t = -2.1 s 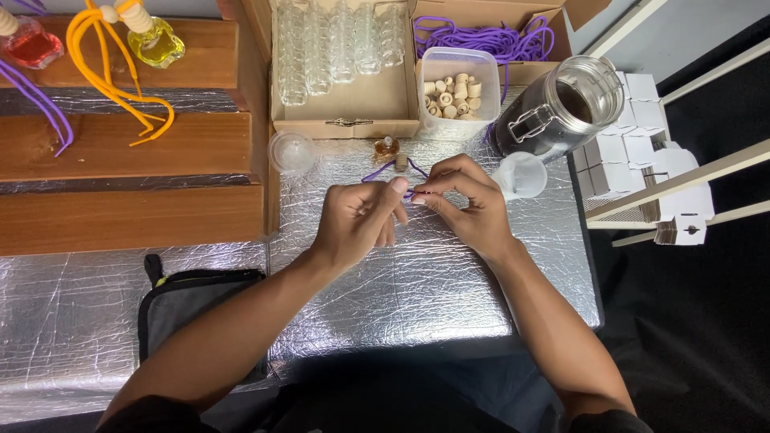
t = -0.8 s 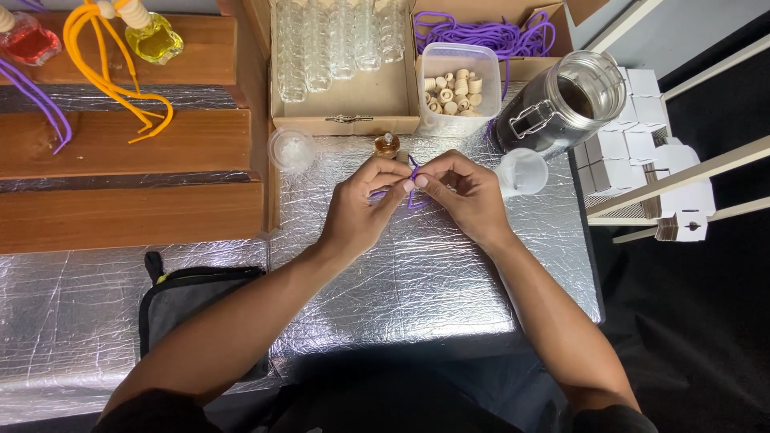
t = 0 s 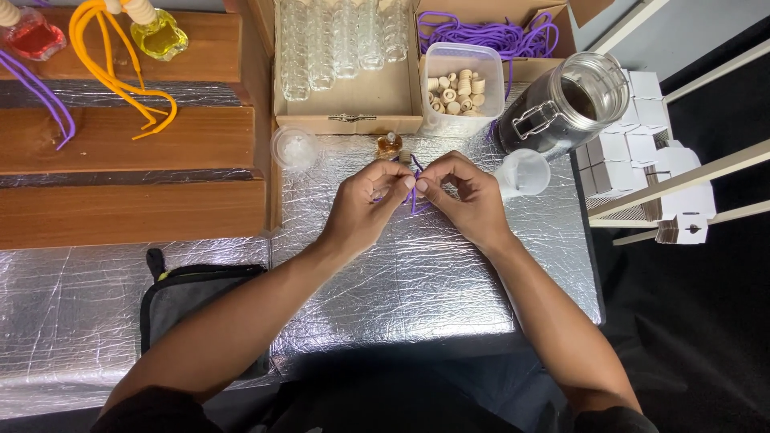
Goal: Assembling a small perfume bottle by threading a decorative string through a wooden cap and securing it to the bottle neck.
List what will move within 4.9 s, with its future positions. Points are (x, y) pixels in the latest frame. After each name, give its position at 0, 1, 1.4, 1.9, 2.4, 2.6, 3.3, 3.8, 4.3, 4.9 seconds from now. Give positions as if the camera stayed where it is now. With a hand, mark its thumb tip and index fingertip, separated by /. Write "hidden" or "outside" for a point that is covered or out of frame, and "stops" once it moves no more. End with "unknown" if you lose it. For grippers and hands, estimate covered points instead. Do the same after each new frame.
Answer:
purple cord: (414, 190) (411, 200) (410, 203) (410, 204) (409, 205) (410, 200) (419, 194) (412, 188) (405, 190) (405, 191)
left hand: (410, 182)/(412, 176) (413, 186)/(421, 189) (415, 189)/(422, 196) (415, 191)/(423, 197) (411, 195)/(419, 199) (411, 192)/(419, 196) (407, 188)/(415, 188) (400, 179)/(405, 178) stops
right hand: (417, 186)/(419, 179) (428, 175)/(418, 170) (423, 179)/(417, 178) (425, 177)/(421, 184) (422, 179)/(423, 182) (426, 174)/(426, 178) (430, 170)/(428, 167) (485, 88)/(485, 85) (459, 70)/(458, 78) (457, 79)/(455, 87)

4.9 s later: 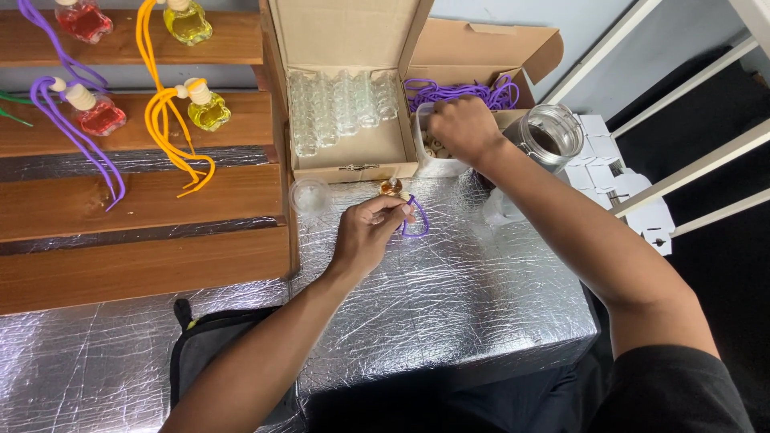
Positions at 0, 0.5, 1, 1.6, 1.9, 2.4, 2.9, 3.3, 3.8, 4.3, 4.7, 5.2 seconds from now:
small wooden bead: hidden (429, 163) (428, 206) (430, 206) (429, 208) (427, 209) (437, 199) (427, 201) (421, 207) (420, 214) stops
left hand: (408, 211)/(412, 212) (407, 204)/(413, 203) (414, 203)/(419, 201) (416, 209)/(423, 208) (417, 211)/(423, 210) (418, 213)/(425, 211) (419, 216)/(425, 217) (412, 221)/(416, 224) (413, 226)/(415, 232) (413, 225)/(415, 229) (417, 226)/(416, 232) (416, 220)/(422, 222)
right hand: (445, 129)/(444, 136) (434, 172)/(432, 165) (434, 216)/(430, 205) (433, 214)/(430, 201) (433, 214)/(428, 202) (430, 216)/(425, 200) (436, 204)/(436, 191) (432, 205)/(426, 195) (427, 212)/(422, 201) (427, 215)/(422, 197) (428, 213)/(424, 210) (429, 213)/(431, 214)

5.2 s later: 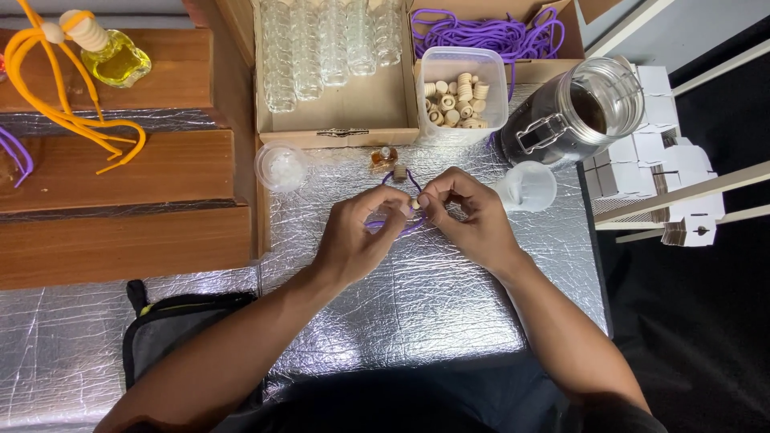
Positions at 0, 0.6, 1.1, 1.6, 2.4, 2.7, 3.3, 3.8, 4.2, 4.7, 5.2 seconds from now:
purple cord: (407, 221) (419, 205) (429, 197) (407, 214) (425, 215) (432, 225) (439, 235) (433, 249) (429, 250) (419, 251) (419, 255)
wooden bottle cap: (399, 173) (399, 173) (399, 173) (399, 173) (402, 173) (407, 191) (434, 172) (424, 183) (426, 184) (413, 192) (404, 190)
small wooden bead: (415, 203) (415, 213) (417, 204) (406, 209) (425, 220) (425, 217) (424, 210) (423, 205) (428, 203) (417, 207) (411, 211)
left hand: (404, 209)/(411, 211) (415, 218)/(416, 211) (410, 205)/(405, 236) (411, 214)/(423, 228) (427, 243)/(432, 247) (431, 256)/(434, 264) (437, 286)/(430, 295) (429, 237)/(429, 232) (425, 236)/(429, 241) (399, 202)/(402, 194) (402, 201)/(406, 185)
right hand: (421, 201)/(423, 202) (444, 185)/(446, 190) (470, 183)/(471, 185) (440, 201)/(439, 222) (427, 213)/(418, 220) (430, 202)/(422, 214) (440, 193)/(430, 203) (424, 211)/(411, 209) (431, 205)/(423, 212) (415, 208)/(407, 217) (407, 214)/(403, 224)

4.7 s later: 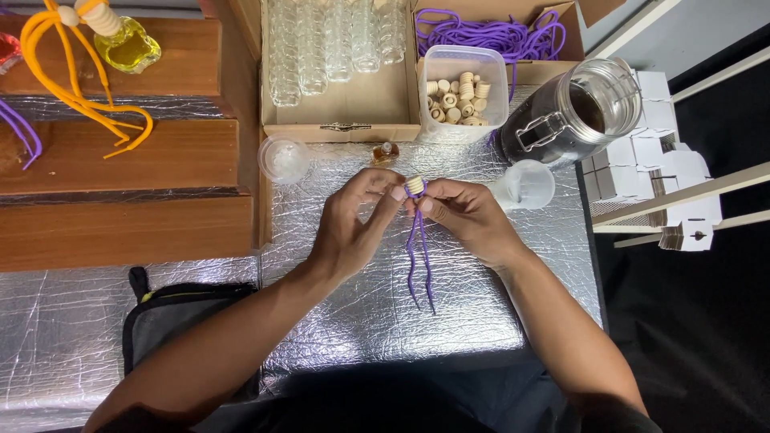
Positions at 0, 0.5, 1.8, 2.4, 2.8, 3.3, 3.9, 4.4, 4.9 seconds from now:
purple cord: (419, 244) (418, 248) (410, 238) (414, 241) (404, 235) (407, 236) (404, 238) (401, 237) (409, 235)
wooden bottle cap: (414, 186) (404, 185) (431, 172) (433, 167) (447, 167) (407, 186) (403, 186) (422, 173) (428, 162)
small wooden bead: (417, 201) (412, 204) (429, 185) (431, 180) (437, 179) hidden hidden (418, 187) (425, 176)
left hand: (399, 195)/(403, 188) (403, 193)/(407, 178) (421, 224)/(425, 227) (427, 228)/(431, 234) (422, 216)/(423, 215) (409, 199)/(413, 162) (404, 195)/(404, 173) (397, 189)/(400, 196) (411, 212)/(414, 212)
right hand: (415, 202)/(408, 210) (408, 207)/(403, 217) (431, 189)/(419, 195) (436, 180)/(423, 185) (436, 181)/(423, 176) (413, 199)/(410, 184) (411, 202)/(409, 182) (424, 190)/(417, 190) (429, 179)/(423, 180)

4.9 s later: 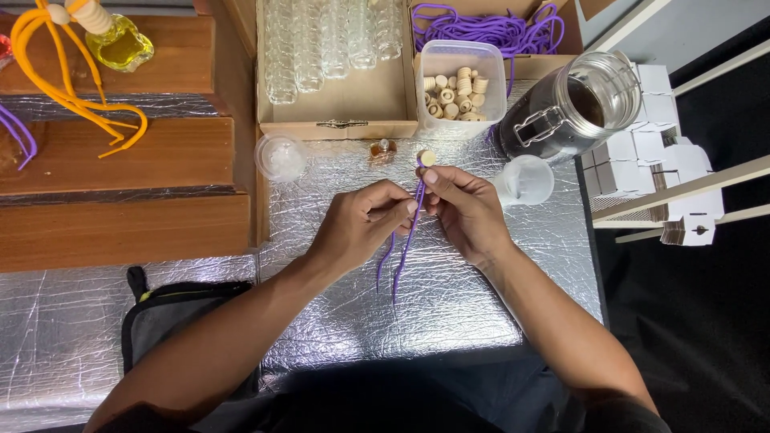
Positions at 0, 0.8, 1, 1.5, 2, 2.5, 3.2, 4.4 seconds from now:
left hand: (408, 209)/(412, 208) (415, 215)/(413, 212) (412, 221)/(413, 219) (410, 205)/(415, 213) (408, 212)/(415, 217) (416, 214)/(418, 208) (416, 220)/(419, 222) (418, 208)/(423, 220)

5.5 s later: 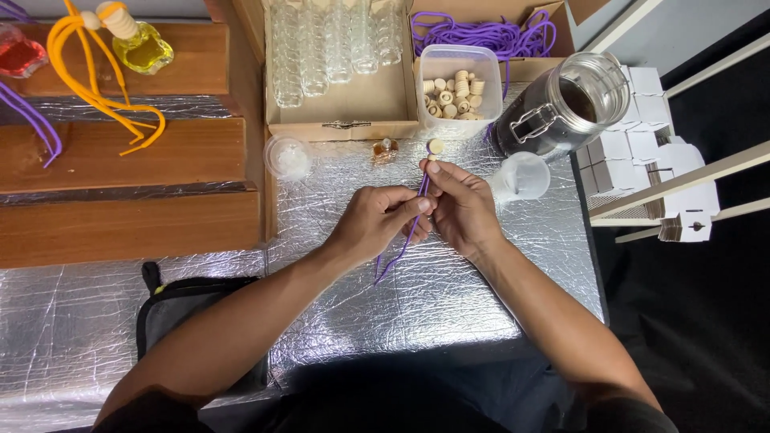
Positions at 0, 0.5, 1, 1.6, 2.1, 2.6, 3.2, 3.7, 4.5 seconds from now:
purple cord: (411, 224) (411, 226) (407, 233) (386, 237) (380, 254) (391, 221) (383, 207) (392, 164) (377, 168)
wooden bottle cap: (434, 147) (438, 148) (421, 157) (393, 170) (404, 186) (432, 169) (424, 168) (423, 171) (421, 175)
small wooden bead: (432, 159) (434, 162) (418, 169) hidden hidden (423, 177) (417, 162) (418, 164) (415, 169)
small amber perfume bottle: (385, 149) (385, 149) (385, 149) (385, 149) (385, 149) (379, 150) (409, 181) (411, 190) (411, 195)
left hand: (427, 207)/(432, 217) (406, 257)/(399, 275) (392, 183)/(387, 182) (394, 181)/(397, 167) (403, 202)/(407, 186) (376, 182)/(397, 171) (406, 205)/(414, 199) (408, 206)/(404, 174) (396, 191)/(414, 180)
right hand: (432, 167)/(421, 165) (435, 166)/(424, 161) (420, 178)/(412, 177) (414, 181)/(406, 176) (413, 190)/(403, 172) (435, 176)/(429, 157) (429, 167)/(426, 155) (429, 171)/(427, 156) (429, 175)/(427, 156)

